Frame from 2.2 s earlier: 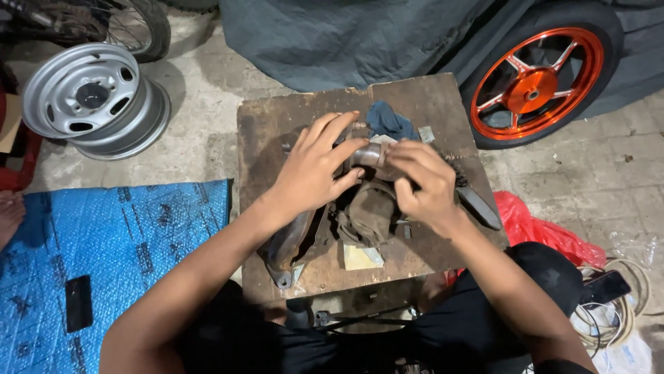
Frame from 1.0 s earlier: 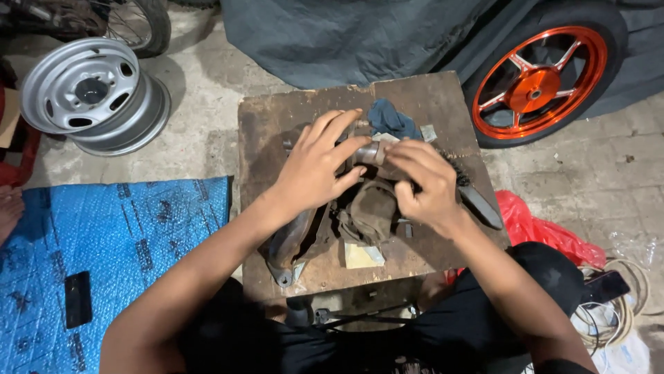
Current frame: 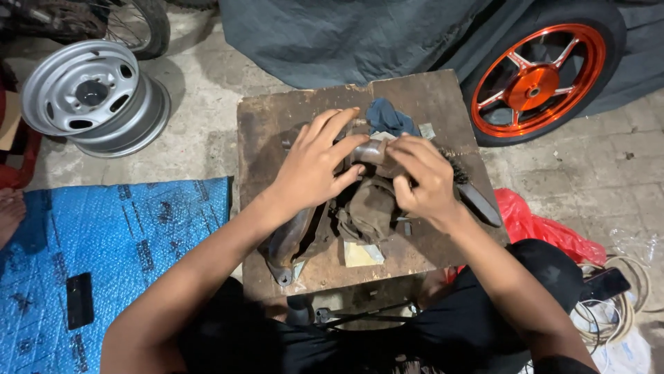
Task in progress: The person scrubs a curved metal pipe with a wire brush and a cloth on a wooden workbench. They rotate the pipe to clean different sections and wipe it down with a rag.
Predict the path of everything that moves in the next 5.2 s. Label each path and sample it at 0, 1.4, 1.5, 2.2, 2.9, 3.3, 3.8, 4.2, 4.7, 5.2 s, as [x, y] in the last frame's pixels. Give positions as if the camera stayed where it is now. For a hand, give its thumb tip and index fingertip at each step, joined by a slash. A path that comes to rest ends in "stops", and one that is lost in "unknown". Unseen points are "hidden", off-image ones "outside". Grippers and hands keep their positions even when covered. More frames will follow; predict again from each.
left hand: [360, 166]/[366, 137] [361, 167]/[366, 138] [361, 167]/[367, 138] [360, 167]/[365, 138] [360, 167]/[365, 137] [358, 167]/[365, 126] [359, 168]/[366, 111] [358, 168]/[366, 112] [360, 170]/[367, 117] [360, 171]/[367, 118]
right hand: [401, 163]/[387, 150] [398, 163]/[383, 155] [401, 156]/[385, 145] [400, 160]/[379, 140] [370, 187]/[369, 149] [365, 190]/[369, 146] [359, 187]/[367, 143] [365, 174]/[374, 137] [369, 178]/[380, 136] [372, 175]/[384, 132]

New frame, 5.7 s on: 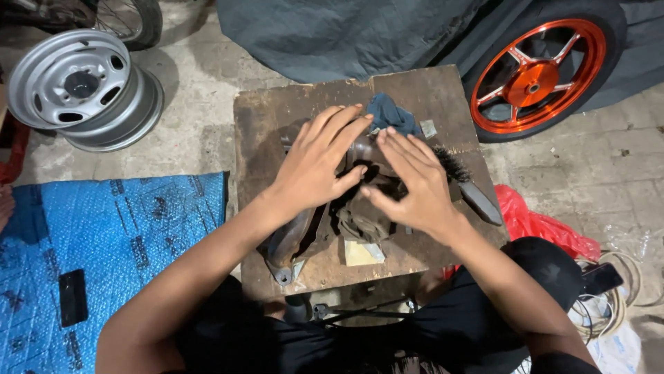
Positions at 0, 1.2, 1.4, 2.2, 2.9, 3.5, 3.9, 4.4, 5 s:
small piece of brown sandpaper: hidden hidden hidden hidden [404, 155] [398, 157] [383, 152] stops
right hand: [361, 187]/[378, 137] [347, 211]/[381, 140] [354, 199]/[391, 128] [361, 185]/[396, 125] [400, 156]/[394, 141] [391, 157]/[393, 148] [383, 170]/[381, 156] [373, 184]/[377, 161] [371, 175]/[379, 147]

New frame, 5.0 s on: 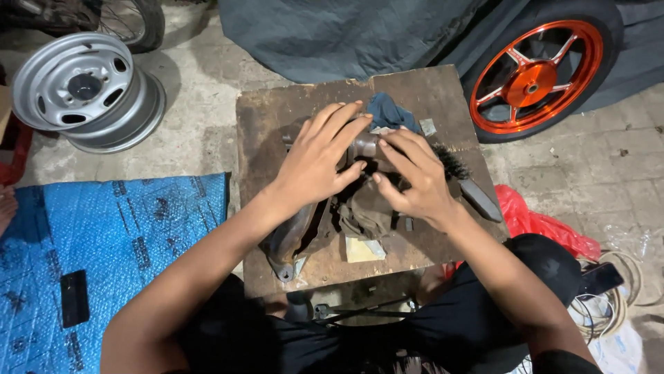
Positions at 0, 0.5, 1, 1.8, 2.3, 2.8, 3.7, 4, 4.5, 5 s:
right hand: [371, 171]/[378, 142] [367, 174]/[372, 137] [366, 167]/[372, 138] [370, 149]/[376, 136] [387, 139]/[382, 142] [383, 145]/[379, 149] [388, 143]/[383, 139] [388, 146]/[383, 143] [389, 141]/[381, 138] [384, 146]/[380, 149]

